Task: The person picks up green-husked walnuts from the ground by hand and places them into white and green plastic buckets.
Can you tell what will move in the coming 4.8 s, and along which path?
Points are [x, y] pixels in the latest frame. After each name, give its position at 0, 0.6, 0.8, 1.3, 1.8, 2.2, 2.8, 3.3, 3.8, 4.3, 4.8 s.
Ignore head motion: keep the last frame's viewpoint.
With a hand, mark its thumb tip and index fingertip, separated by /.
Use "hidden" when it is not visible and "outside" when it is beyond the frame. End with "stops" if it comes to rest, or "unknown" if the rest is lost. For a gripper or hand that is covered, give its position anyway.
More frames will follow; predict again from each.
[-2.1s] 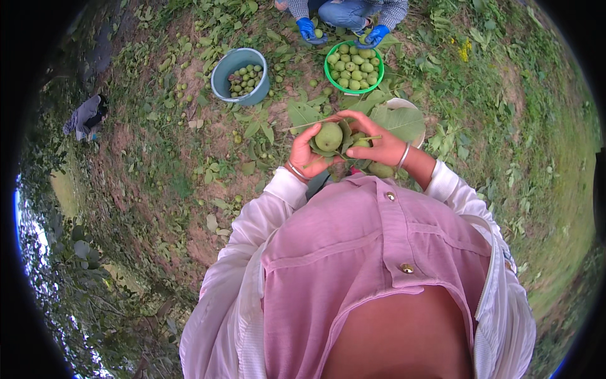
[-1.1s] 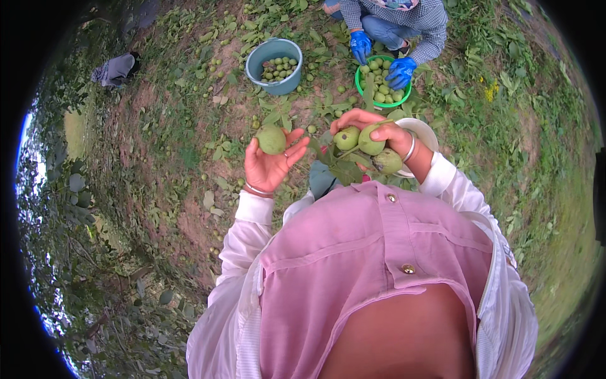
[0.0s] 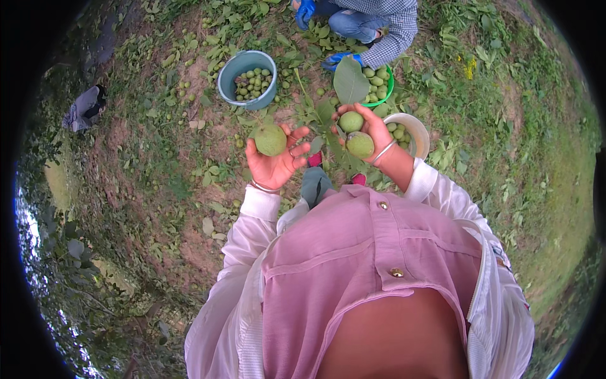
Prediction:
white plastic bucket with yellow and teal label: [404, 138] [404, 138] [404, 138] [404, 138] [404, 138] [404, 138] [404, 138] [404, 138] [404, 138] [377, 141] [266, 147]
large round green walnut: [271, 140] [288, 147] [280, 152] [222, 105] [307, 157] [305, 173] [332, 173] [403, 156] hidden hidden hidden
green walnut with thin stalk: [351, 121] [318, 162] [307, 163] [247, 76] hidden hidden hidden hidden hidden hidden hidden
green walnut with brown blemish: [360, 144] [364, 177] [369, 166] [375, 177] [363, 147] [355, 160] hidden hidden hidden hidden hidden
leafy walnut twig: [336, 102] [312, 130] [322, 136] [344, 148] [361, 132] hidden hidden hidden hidden hidden hidden
left hand: [243, 136]/[283, 125] [265, 152]/[304, 139] [258, 156]/[294, 146] [208, 111]/[227, 97] [300, 146]/[327, 148] [304, 160]/[314, 150] [325, 172]/[334, 167] [338, 189]/[342, 187] [313, 235]/[317, 234] [305, 244]/[310, 241] [308, 261]/[307, 258]
right hand: [357, 105]/[341, 111] [333, 155]/[327, 135] [347, 141]/[340, 140] [364, 153]/[354, 161] [373, 148]/[357, 142] [358, 154]/[349, 155] [336, 185]/[329, 169] [412, 173]/[411, 172] [406, 170]/[404, 175] [394, 164]/[399, 162] [291, 147]/[293, 144]

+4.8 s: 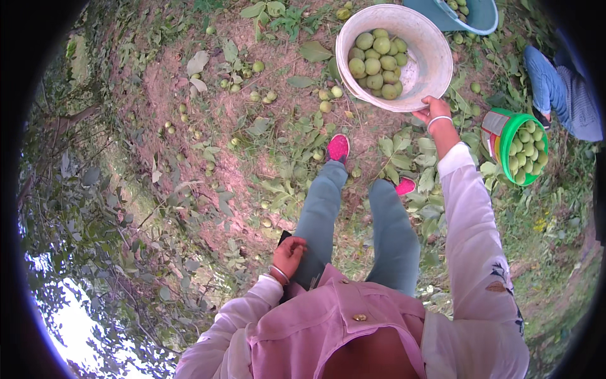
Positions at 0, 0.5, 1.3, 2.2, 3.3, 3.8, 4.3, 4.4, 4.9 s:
white plastic bucket with yellow and teal label: [394, 59] [380, 39] stops
yellowish green walnut: [356, 172] [356, 172] [356, 172] [356, 172] [333, 174] [355, 121] [386, 43] hidden hidden
large green walnut: hidden hidden hidden [302, 228] [318, 198] [320, 179] [379, 12] hidden hidden
left hand: [300, 248]/[302, 242] [303, 277]/[299, 270] [320, 321]/[316, 317] [315, 330]/[315, 328] [314, 199]/[320, 192] [308, 183]/[317, 179] [299, 178]/[299, 175] [310, 181]/[311, 178] [322, 191]/[322, 186]
right hand: [424, 99]/[425, 97] [414, 159]/[418, 153] [424, 271]/[430, 267] [392, 314]/[398, 313] [326, 166]/[325, 177] [321, 188]/[311, 181] [363, 49]/[364, 32] [371, 30]/[372, 17] [339, 85]/[334, 79]

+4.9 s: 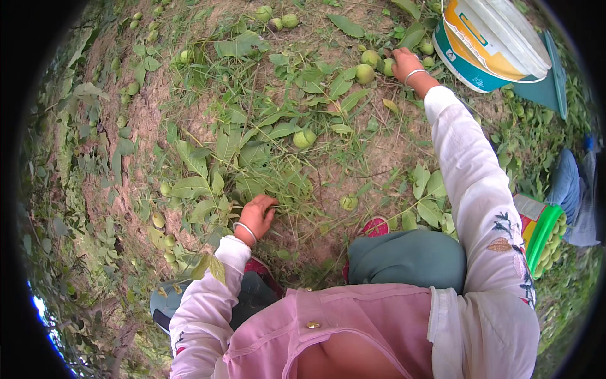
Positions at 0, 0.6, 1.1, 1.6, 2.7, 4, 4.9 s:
pale green walnut: [389, 67] [388, 63] [399, 63] [415, 62] hidden hidden hidden
joined pair of green walnuts: [367, 66] [367, 66] [363, 57] [406, 73] hidden hidden hidden
round green walnut: [304, 138] [304, 138] [304, 138] [304, 138] [293, 135] hidden [357, 228]
left hand: [272, 211]/[276, 202] [279, 224]/[276, 206] [287, 235]/[286, 213] [261, 242]/[259, 216] [220, 213]/[221, 201] [265, 223]/[270, 214] [199, 211]/[235, 192]
right hand: [394, 62]/[392, 52] [387, 73]/[391, 50] [352, 81]/[347, 56] [432, 75]/[421, 59] [311, 151]/[295, 137] [303, 236]/[298, 227] [340, 207]/[304, 187]

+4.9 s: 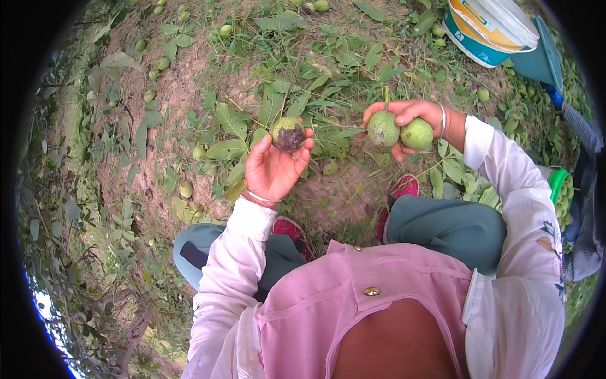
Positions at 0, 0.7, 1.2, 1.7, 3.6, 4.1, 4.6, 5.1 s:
round green walnut: [417, 134] [432, 83] [544, 72] hidden hidden hidden hidden hidden
green walnut with short stem: [383, 128] [374, 48] hidden hidden hidden hidden hidden hidden
half-blackened walnut: [288, 134] [315, 53] [402, 85] hidden hidden hidden hidden hidden
small scarred green walnut: [382, 160] [382, 160] [382, 160] [382, 160] hidden hidden [437, 140] [489, 111]
small dark-sided walnut: [440, 43] [440, 43] [440, 43] [440, 43] [440, 43] [440, 43] [440, 43] [480, 41]
left hand: [262, 135]/[298, 121] [277, 68]/[322, 50] [413, 91]/[411, 88] [411, 92]/[411, 88] [300, 159]/[307, 161] [329, 178]/[331, 162] [327, 132]/[324, 120] [320, 146]/[318, 125]
right hand: [399, 122]/[363, 116] [376, 67]/[335, 31] [406, 106]/[400, 69] unknown

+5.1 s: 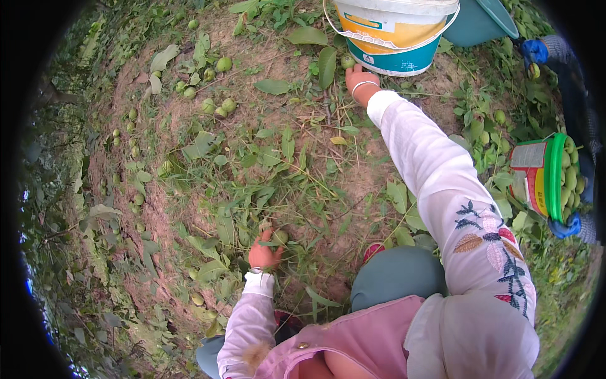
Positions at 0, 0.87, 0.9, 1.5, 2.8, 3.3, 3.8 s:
white plastic bucket with yellow and teal label: [394, 32] [394, 32] [394, 32] [394, 32] [394, 32] [390, 29] [344, 40]
small scarred green walnut: [425, 161] [515, 21] [527, 11] hidden hidden hidden hidden
small dark-sided walnut: [389, 52] outside outside hidden hidden hidden hidden
green walnut: [347, 62] [347, 62] [347, 62] [347, 62] [336, 104] hidden hidden
large green walnut: [279, 238] [181, 228] [191, 221] [379, 157] hidden hidden hidden
green walnut with dark patch: hidden [207, 260] [215, 255] [382, 204] hidden hidden hidden
left hand: [280, 248]/[271, 231] [170, 247]/[181, 208] [178, 239]/[191, 204] [367, 203]/[355, 137] [211, 292]/[211, 280] [201, 278]/[204, 264] [202, 276]/[209, 264]
right hand: [353, 80]/[352, 73] [498, 15]/[474, 0] [521, 12]/outside [378, 154]/[361, 138] [340, 108]/[335, 85] [458, 27]/[468, 31] [404, 71]/[400, 71]

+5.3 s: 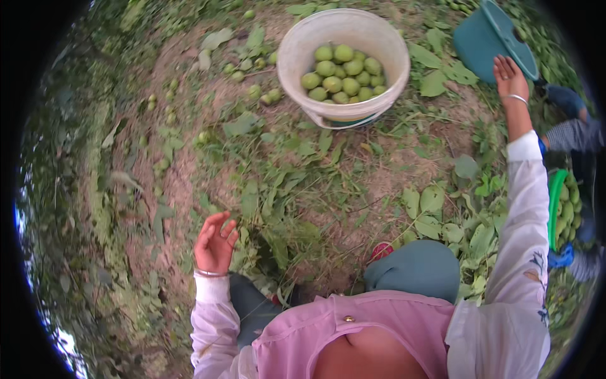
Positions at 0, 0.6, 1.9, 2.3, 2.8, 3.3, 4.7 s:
bright green walnut: hidden [212, 226] outside hidden hidden hidden hidden
green walnut with yellow-brown damaged side: hidden [223, 237] [225, 227] [201, 252] [201, 254] [221, 260] hidden
speckled green walnut: hidden [188, 239] [188, 239] [188, 239] [188, 239] [177, 247] hidden
left hand: [210, 226]/[218, 214] [206, 241]/[205, 237] [233, 234]/[221, 229] [211, 254]/[204, 244] [187, 249]/[179, 245] [184, 248]/[173, 237] [199, 261]/[195, 256]
right hand: [511, 62]/[505, 58] [242, 146]/[245, 154] [382, 6]/outside [228, 195]/[217, 183] [210, 259]/[204, 243] [218, 245]/[224, 245] [266, 183]/[268, 177]

